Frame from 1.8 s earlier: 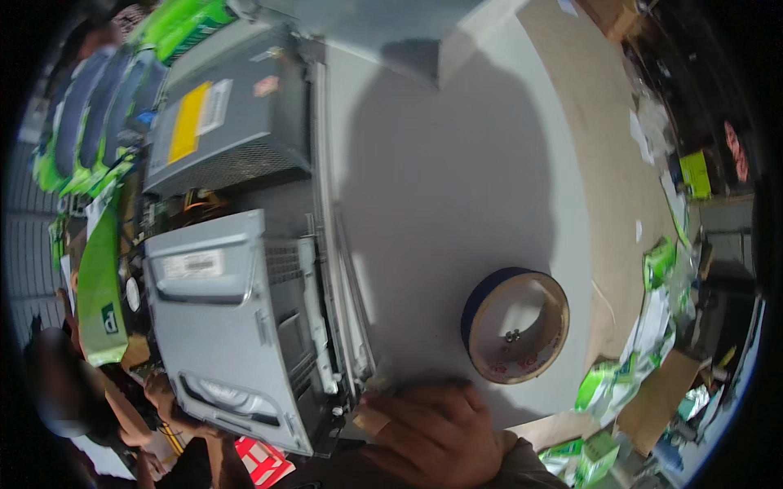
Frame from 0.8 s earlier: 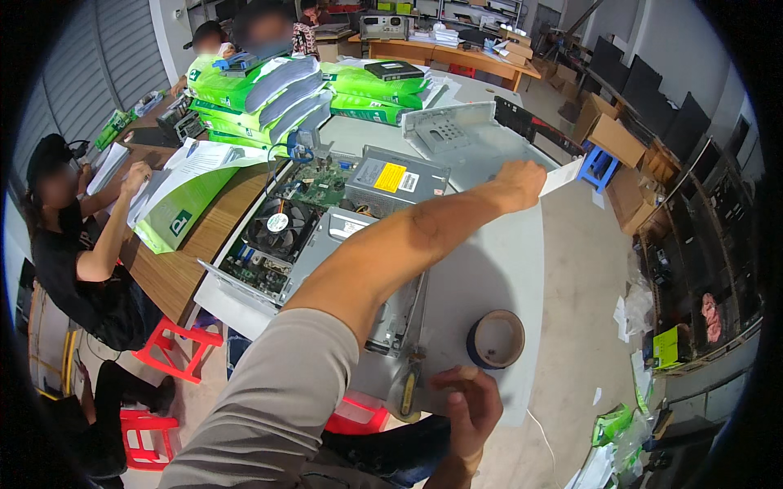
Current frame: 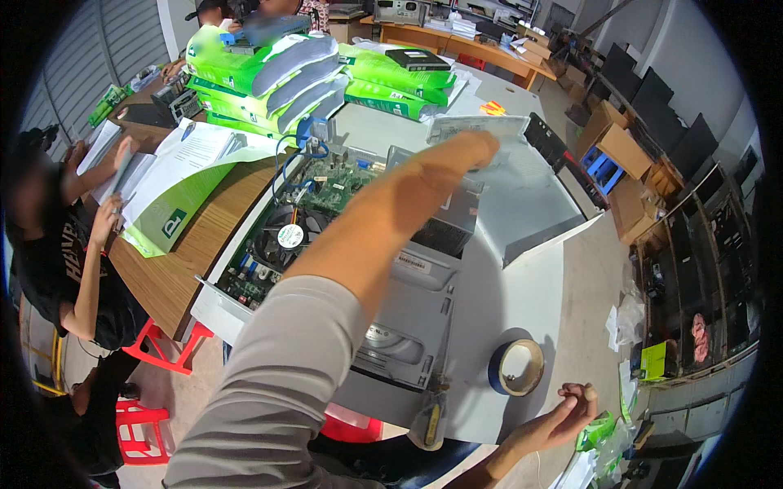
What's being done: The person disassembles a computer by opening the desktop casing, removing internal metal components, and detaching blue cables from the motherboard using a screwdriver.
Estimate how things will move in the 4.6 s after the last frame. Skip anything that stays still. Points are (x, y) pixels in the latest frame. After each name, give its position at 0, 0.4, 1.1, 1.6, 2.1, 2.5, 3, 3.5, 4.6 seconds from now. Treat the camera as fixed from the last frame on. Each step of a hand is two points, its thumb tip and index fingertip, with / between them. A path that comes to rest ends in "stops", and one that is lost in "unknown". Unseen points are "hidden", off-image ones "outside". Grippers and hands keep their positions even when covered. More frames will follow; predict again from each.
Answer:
white computer case cover with black front panel: (524, 189) (524, 189) (524, 189) (524, 189) (524, 189) (524, 189) (524, 189) (520, 186) (485, 122)
perforated metal drive bracket: (483, 165) (458, 92) (319, 162) (344, 194) (338, 163) (337, 197) (349, 186) (352, 190) (359, 189)
left hand: (480, 161)/(483, 152) (473, 70)/(456, 69) (354, 146)/(352, 155) (374, 207)/(371, 195) (365, 160)/(360, 149) (368, 180)/(369, 174) (327, 158)/(329, 145) (329, 172)/(324, 165) (305, 56)/(333, 68)
right hand: (577, 400)/(586, 388) (579, 392)/(589, 378) (575, 371)/(583, 360) (570, 369)/(578, 357) (571, 371)/(581, 358) (568, 369)/(578, 357) (591, 212)/(599, 223) (586, 220)/(586, 222) (551, 186)/(605, 155)

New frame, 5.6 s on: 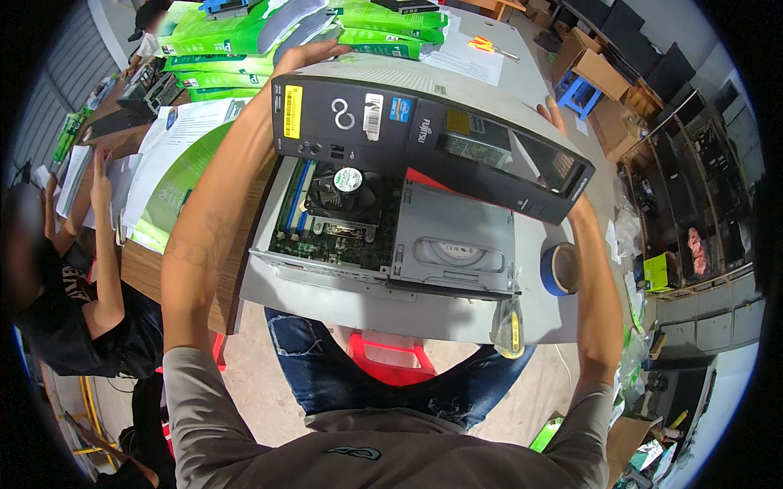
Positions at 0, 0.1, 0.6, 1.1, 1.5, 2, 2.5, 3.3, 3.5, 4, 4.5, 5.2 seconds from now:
white computer case cover with black front panel: (428, 104) (430, 103) (420, 85) (386, 216) (393, 209) (392, 209) (389, 206) (381, 211) (373, 215) (311, 194) (263, 226) (166, 241)
left hand: (337, 39)/(352, 50) (340, 39)/(356, 51) (310, 15)/(341, 22) (219, 172)/(251, 122) (277, 173)/(287, 130) (267, 189)/(283, 160) (268, 180)/(286, 159) (279, 200)/(290, 173) (287, 199)/(300, 169) (280, 189)/(282, 146) (303, 196)/(294, 163) (291, 219)/(265, 169)
right hand: (529, 170)/(545, 104) (530, 163)/(553, 103) (598, 112)/(563, 82) (556, 234)/(562, 165) (514, 223)/(528, 161) (517, 233)/(535, 191) (513, 225)/(527, 186) (537, 236)/(543, 201) (539, 251)/(549, 214) (566, 236)/(577, 194) (567, 238)/(576, 193) (437, 116)/(425, 85)

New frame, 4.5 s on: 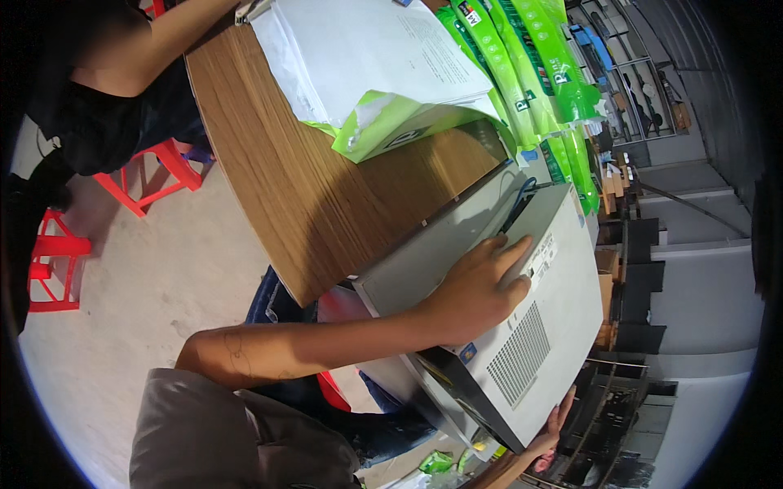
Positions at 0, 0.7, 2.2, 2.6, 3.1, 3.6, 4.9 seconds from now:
white computer case cover with black front panel: (538, 318) (531, 279) (546, 248) (528, 240) (524, 240) (525, 234) (543, 293)
blue data cable: (524, 196) (524, 196) (524, 196) (524, 196) (535, 176) hidden hidden
left hand: (522, 286)/(520, 240) (524, 309)/(542, 251) (539, 328)/(556, 270) (525, 319)/(545, 265) (522, 323)/(543, 271) (521, 321)/(538, 260) (501, 312)/(521, 257)
right hand: (555, 408)/(571, 387) (607, 331)/(614, 307) (556, 201)/(559, 196) (576, 212)/(574, 202) (538, 200)/(537, 186) (562, 195)/(559, 188) (581, 251)/(576, 239)

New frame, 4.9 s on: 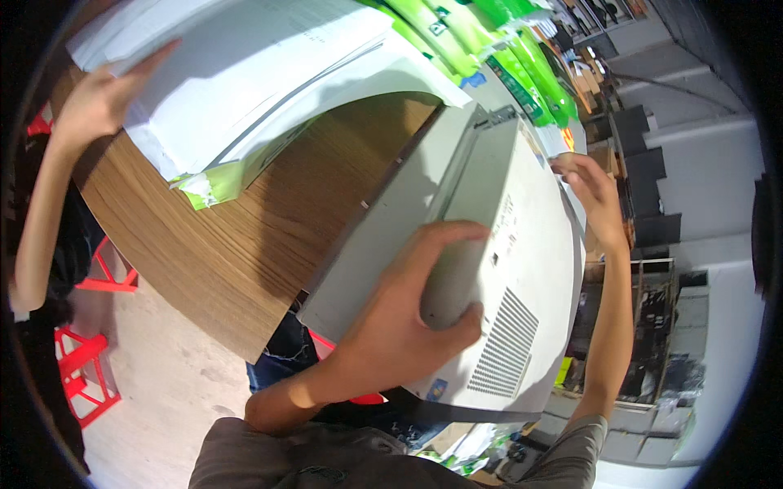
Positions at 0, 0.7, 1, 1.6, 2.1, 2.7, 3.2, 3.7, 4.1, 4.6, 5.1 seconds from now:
white computer case cover with black front panel: (520, 275) (538, 304) (542, 307) (530, 293) (470, 246) (465, 269) (547, 334) (484, 303) (497, 306) (505, 310) (487, 297)
desktop computer chassis: (462, 165) (553, 316) (540, 306) (519, 282) (490, 265) (486, 288) (544, 342) (474, 322) (486, 323) (484, 311) (454, 310)
screwdriver with yellow and gray handle: hidden hidden hidden (550, 368) (527, 382) (571, 378) (558, 375) (550, 409) (545, 385) (556, 387) (538, 408)
left hand: (470, 310)/(479, 235) (413, 342)/(420, 258) (358, 251)/(381, 211) (349, 172)/(359, 160) (581, 258)/(576, 227) (569, 276)/(575, 252) (518, 398)/(543, 392) (547, 256)/(541, 203) (423, 112)/(415, 122) (417, 129)/(421, 153) (473, 116)/(436, 110)
right hand: (569, 181)/(560, 167) (562, 386)/(565, 363) (550, 390)/(562, 364) (514, 392)/(543, 376) (503, 401)/(534, 386) (552, 390)/(577, 389) (539, 382)/(571, 379) (541, 418)/(556, 403) (546, 398)/(551, 373) (550, 404)/(555, 372) (513, 438)/(521, 402)

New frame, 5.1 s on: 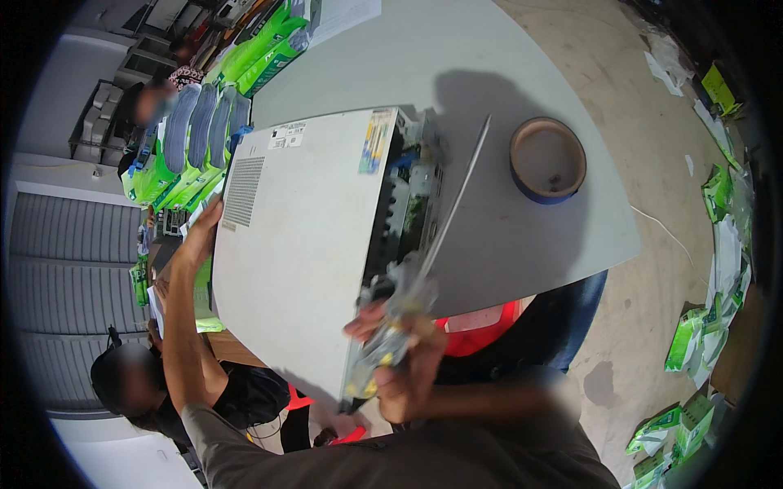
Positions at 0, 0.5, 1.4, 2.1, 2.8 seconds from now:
white computer case cover with black front panel: (300, 244) (277, 251) (304, 253) (327, 241) (319, 276)
desktop computer chassis: (404, 226) (351, 335) (370, 356) (387, 340) (380, 345)
screwdriver with yellow and gray handle: (404, 312) (368, 392) (558, 272) (567, 313) (491, 263)
left hand: (212, 200)/(230, 197) (238, 136)/(237, 143) (247, 112)/(238, 115) (233, 128)/(229, 124) (264, 101)/(261, 112)
right hand: (374, 380)/(398, 311) (409, 443)/(372, 430) (516, 330)/(566, 270) (556, 329)/(627, 298) (471, 317)/(525, 220)

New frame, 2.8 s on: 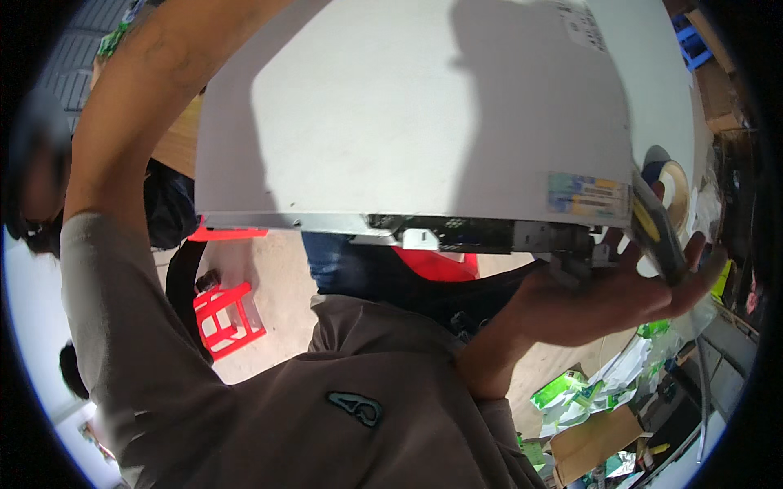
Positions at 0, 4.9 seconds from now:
white computer case cover with black front panel: (410, 98) (400, 131)
desktop computer chassis: (428, 232) (434, 208)
screwdriver with yellow and gray handle: (667, 257) (662, 224)
right hand: (667, 299)/(714, 259) (686, 317)/(715, 222)

